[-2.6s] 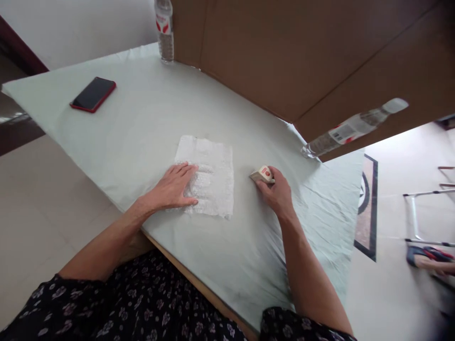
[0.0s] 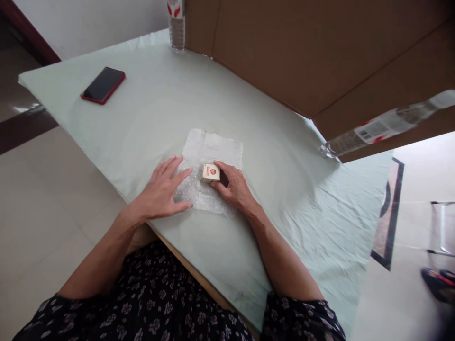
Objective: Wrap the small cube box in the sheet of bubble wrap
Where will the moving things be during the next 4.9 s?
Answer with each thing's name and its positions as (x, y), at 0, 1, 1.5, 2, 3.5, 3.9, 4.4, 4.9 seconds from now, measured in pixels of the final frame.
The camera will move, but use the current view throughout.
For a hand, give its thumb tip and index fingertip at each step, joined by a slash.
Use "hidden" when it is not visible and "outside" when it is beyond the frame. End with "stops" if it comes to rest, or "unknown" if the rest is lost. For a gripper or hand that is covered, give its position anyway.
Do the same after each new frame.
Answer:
sheet of bubble wrap: (211, 170) (213, 160) (213, 159) (211, 160) (209, 156) (210, 156) (218, 158) (222, 166)
left hand: (190, 202)/(193, 170) (205, 176)/(203, 172) (209, 170)/(203, 172) (208, 170)/(204, 172) (194, 169)/(187, 169) (198, 167)/(192, 163) (210, 168)/(210, 167) (209, 175)/(213, 171)
right hand: (214, 182)/(211, 162) (223, 172)/(225, 175) (221, 172)/(224, 175) (225, 170)/(223, 170) (208, 175)/(205, 177) (211, 176)/(203, 176) (217, 182)/(209, 183) (232, 180)/(240, 169)

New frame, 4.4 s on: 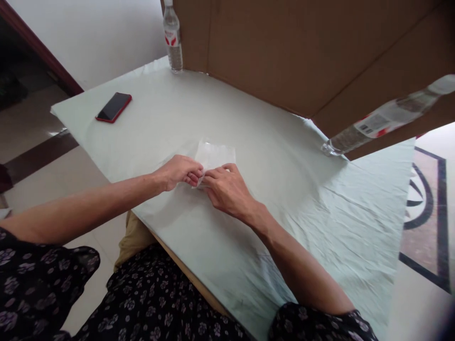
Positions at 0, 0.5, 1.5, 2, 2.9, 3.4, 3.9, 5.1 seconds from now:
sheet of bubble wrap: (213, 162) (218, 170) (206, 163) (207, 166) (208, 167) (207, 168) (207, 186) (205, 171)
left hand: (203, 171)/(204, 171) (204, 178)/(208, 175) (204, 181)/(208, 171) (205, 180)/(205, 172) (206, 181)/(212, 173) (204, 179)/(200, 163) (201, 182)/(205, 175) (204, 176)/(207, 161)
right hand: (211, 185)/(204, 186) (227, 183)/(237, 173) (212, 178)/(214, 158) (225, 176)/(223, 160) (209, 155)/(215, 153) (203, 155)/(207, 162) (211, 190)/(200, 181) (203, 173)/(206, 165)

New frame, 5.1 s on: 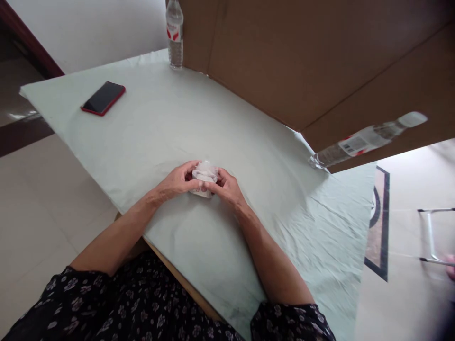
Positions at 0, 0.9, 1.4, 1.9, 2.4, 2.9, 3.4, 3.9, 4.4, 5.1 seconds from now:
left hand: (204, 183)/(205, 166) (203, 179)/(204, 163) (203, 174)/(205, 168) (202, 172)/(204, 172) (200, 173)/(205, 173) (199, 172)/(203, 170) (190, 167)/(194, 158) (185, 170)/(191, 158) (183, 175)/(189, 161) (199, 184)/(203, 157)
right hand: (204, 181)/(205, 171) (205, 163)/(205, 167) (205, 167)/(202, 169) (205, 171)/(202, 172) (205, 178)/(199, 176) (202, 192)/(209, 160) (204, 186)/(211, 161) (222, 175)/(228, 159) (227, 172)/(226, 164) (211, 172)/(208, 175)

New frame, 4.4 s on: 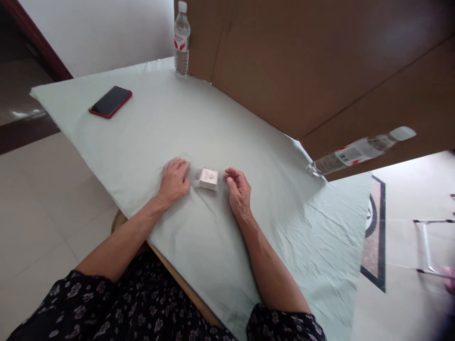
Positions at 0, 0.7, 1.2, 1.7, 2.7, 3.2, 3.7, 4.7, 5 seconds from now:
small cream cube box with red logo: (208, 179) (205, 179) (205, 177) (205, 189) (203, 194) (203, 194) (203, 194) (206, 184) (261, 186)
sheet of bubble wrap: (208, 179) (204, 179) (206, 177) (211, 178) (210, 179) (210, 181) (208, 168) (202, 183) (202, 183)
left hand: (185, 178)/(191, 164) (201, 187)/(205, 162) (209, 182)/(206, 161) (211, 193)/(210, 160) (197, 171)/(203, 166) (201, 174)/(197, 173) (180, 158)/(181, 147) (196, 208)/(198, 176) (195, 209)/(197, 178)
right hand: (228, 177)/(227, 169) (212, 176)/(210, 179) (213, 170)/(211, 175) (224, 152)/(221, 157) (229, 169)/(230, 178) (221, 165)/(219, 168) (237, 163)/(236, 158) (212, 190)/(211, 174) (257, 188)/(266, 178)

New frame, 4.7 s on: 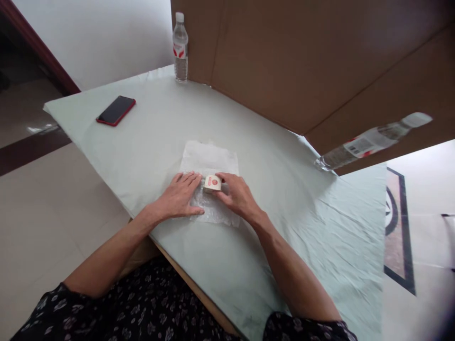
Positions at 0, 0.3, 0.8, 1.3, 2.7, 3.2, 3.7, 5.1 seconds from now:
small cream cube box with red logo: (212, 184) (268, 183) (208, 183) stops
left hand: (203, 208)/(203, 176) (202, 209)/(202, 178) (196, 204)/(198, 176) (190, 191)/(190, 172) (185, 188)/(189, 178) (186, 188)/(190, 179) (185, 188)/(190, 176) (206, 180)/(202, 183)
right hand: (218, 190)/(217, 174) (264, 186)/(273, 175) (215, 210)/(217, 187) (260, 187)/(275, 172) unknown

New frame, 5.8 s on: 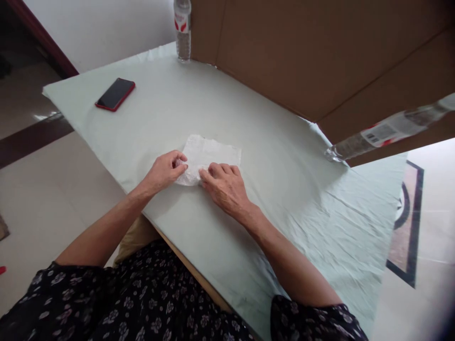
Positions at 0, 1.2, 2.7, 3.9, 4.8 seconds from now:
sheet of bubble wrap: (208, 160) (216, 156) (219, 162) (212, 160) (213, 164)
left hand: (186, 166)/(186, 162) (200, 167)/(199, 166) (208, 178)/(208, 180) (213, 175)/(216, 162) (210, 176)/(215, 174)
right hand: (208, 179)/(203, 175) (202, 181)/(202, 169) (218, 167)/(235, 151) (218, 188)/(217, 157) (207, 159)/(219, 158)

